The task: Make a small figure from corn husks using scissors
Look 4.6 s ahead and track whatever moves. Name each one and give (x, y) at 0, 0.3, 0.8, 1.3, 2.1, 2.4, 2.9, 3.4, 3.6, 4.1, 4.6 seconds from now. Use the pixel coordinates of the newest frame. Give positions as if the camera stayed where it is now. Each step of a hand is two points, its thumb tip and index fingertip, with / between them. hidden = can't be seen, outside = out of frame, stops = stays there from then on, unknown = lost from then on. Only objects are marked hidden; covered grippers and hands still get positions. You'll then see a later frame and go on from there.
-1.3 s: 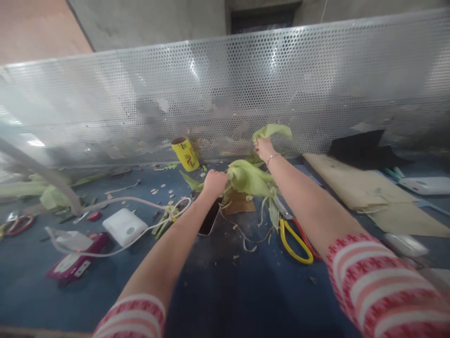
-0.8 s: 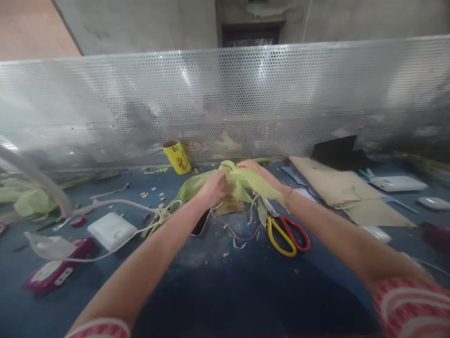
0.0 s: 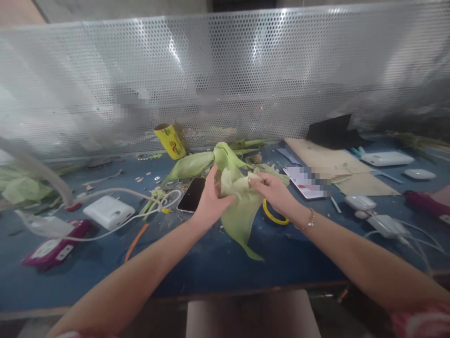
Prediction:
pale green corn husk leaf: (240, 211) (245, 210) (247, 210) (247, 212) (243, 217) (252, 214) (249, 213) (253, 222) (249, 227) (247, 232) (238, 234)
left hand: (237, 197)/(223, 169) (241, 192)/(241, 188) (241, 196)/(243, 197) (239, 197)/(237, 193) (232, 188)/(228, 189) (226, 182)/(233, 188) (230, 185)/(229, 194) (238, 194)/(236, 192) (240, 194)/(240, 196) (237, 192)/(237, 199) (227, 184)/(226, 190)
right hand: (248, 184)/(247, 185) (255, 177)/(253, 184) (256, 175)/(256, 181) (252, 181)/(255, 190) (249, 184)/(243, 188) (250, 184)/(246, 188) (259, 190)/(250, 180) (247, 193)/(245, 189) (242, 198)/(242, 199) (244, 199)/(241, 203) (247, 211)/(239, 213)

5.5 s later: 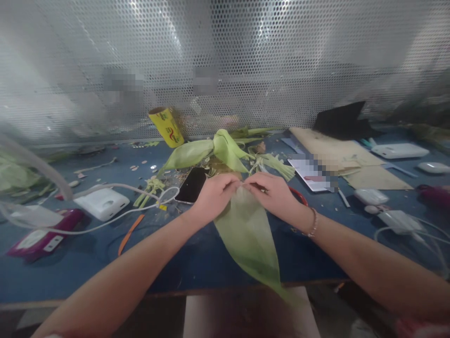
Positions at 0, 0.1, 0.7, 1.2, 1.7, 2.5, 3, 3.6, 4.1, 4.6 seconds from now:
pale green corn husk leaf: (247, 232) (249, 232) (244, 231) (252, 235) (243, 218) (262, 228) (248, 196) (254, 192) (248, 203) (247, 209)
left hand: (237, 183)/(240, 190) (239, 182)/(241, 189) (237, 176)/(236, 189) (237, 178)/(231, 193) (229, 176)/(227, 185) (243, 192)/(246, 182) (237, 183)/(238, 186) (231, 171)/(221, 165) (242, 187)/(241, 177) (235, 176)/(238, 179)
right hand: (248, 186)/(244, 191) (249, 186)/(245, 191) (247, 186)/(243, 187) (252, 181)/(244, 184) (240, 197)/(238, 182) (249, 191)/(248, 176) (248, 192)/(253, 158) (256, 179)/(257, 157) (247, 182)/(244, 172) (248, 187)/(245, 187)

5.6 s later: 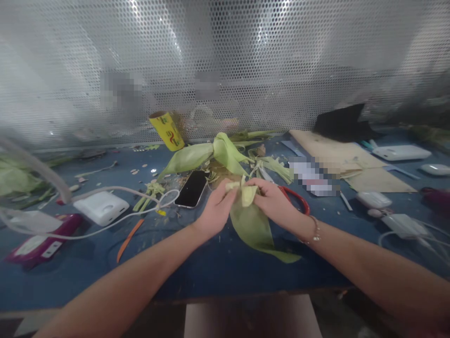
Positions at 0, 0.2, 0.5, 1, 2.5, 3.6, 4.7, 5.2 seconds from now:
pale green corn husk leaf: (250, 218) (250, 216) (249, 216) (246, 213) (243, 203) (246, 201) stops
left hand: (236, 188)/(238, 196) (237, 186)/(243, 192) (240, 187)/(238, 200) (232, 182)/(238, 188) (236, 183)/(236, 182) (237, 185)/(243, 187) (246, 197)/(245, 189) (236, 185)/(236, 185)
right hand: (246, 197)/(242, 194) (246, 195)/(244, 193) (252, 198)/(244, 197) (250, 201)/(242, 189) (251, 190)/(248, 187) (247, 192)/(245, 187) (245, 197)/(241, 189) (250, 200)/(244, 203)

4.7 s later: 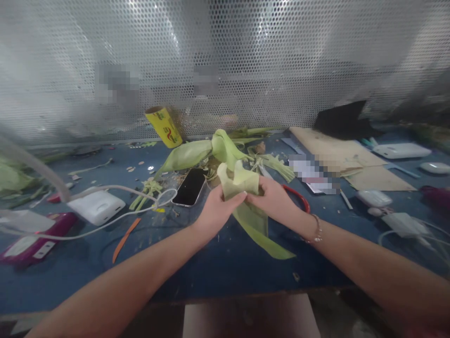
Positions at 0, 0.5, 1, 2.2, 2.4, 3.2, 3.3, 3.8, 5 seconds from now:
pale green corn husk leaf: (247, 205) (246, 202) (244, 200) (239, 201) (237, 204) (239, 200) (241, 200) (245, 197) (256, 199)
left hand: (245, 196)/(244, 188) (235, 184)/(235, 184) (246, 192)/(242, 181) (239, 185)/(236, 182) (238, 186)/(236, 183) (226, 178)/(242, 179) (226, 179)/(243, 181) (238, 187)/(238, 196) (243, 192)/(244, 189)
right hand: (244, 195)/(240, 188) (250, 199)/(244, 202) (250, 187)/(252, 171) (249, 189)/(250, 189) (251, 192)/(247, 194) (239, 195)/(239, 183) (238, 197)/(237, 185) (243, 196)/(241, 194) (252, 176)/(256, 188)

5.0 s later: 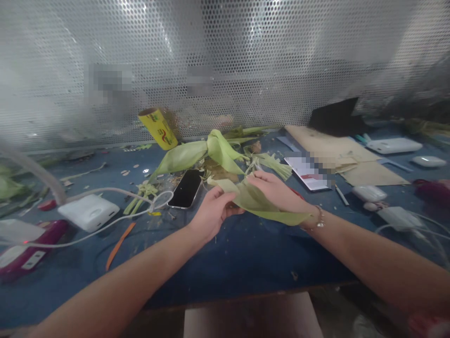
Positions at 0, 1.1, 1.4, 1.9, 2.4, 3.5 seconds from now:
pale green corn husk leaf: (252, 199) (241, 203) (241, 204) (246, 215) (242, 222) (215, 172)
left hand: (239, 192)/(240, 189) (252, 196)/(247, 199) (248, 199)/(245, 209) (251, 221)/(248, 215) (235, 226)/(235, 229) (216, 168)/(213, 180)
right hand: (248, 176)/(252, 188) (255, 193)/(235, 186) (263, 205)/(236, 194) (258, 207)/(255, 210) (253, 220)/(249, 220) (265, 165)/(258, 153)

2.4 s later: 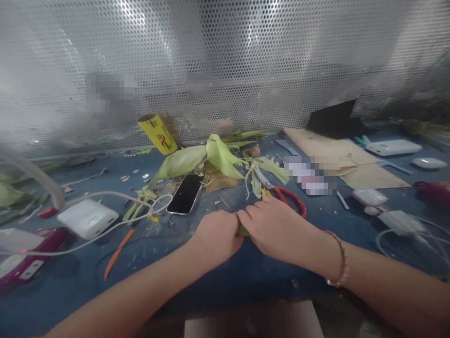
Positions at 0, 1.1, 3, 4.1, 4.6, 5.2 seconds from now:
pale green corn husk leaf: (242, 228) (213, 179) hidden (221, 207) (226, 200) (234, 194)
thin husk tying strip: hidden (259, 169) (250, 228) (244, 223) (230, 220) (236, 211)
left hand: (235, 232)/(234, 235) (214, 175)/(211, 187) unknown
right hand: (253, 226)/(248, 227) (263, 171)/(256, 159) (256, 213)/(256, 224) (252, 213)/(237, 196) (241, 213)/(252, 226) (237, 206)/(250, 220)

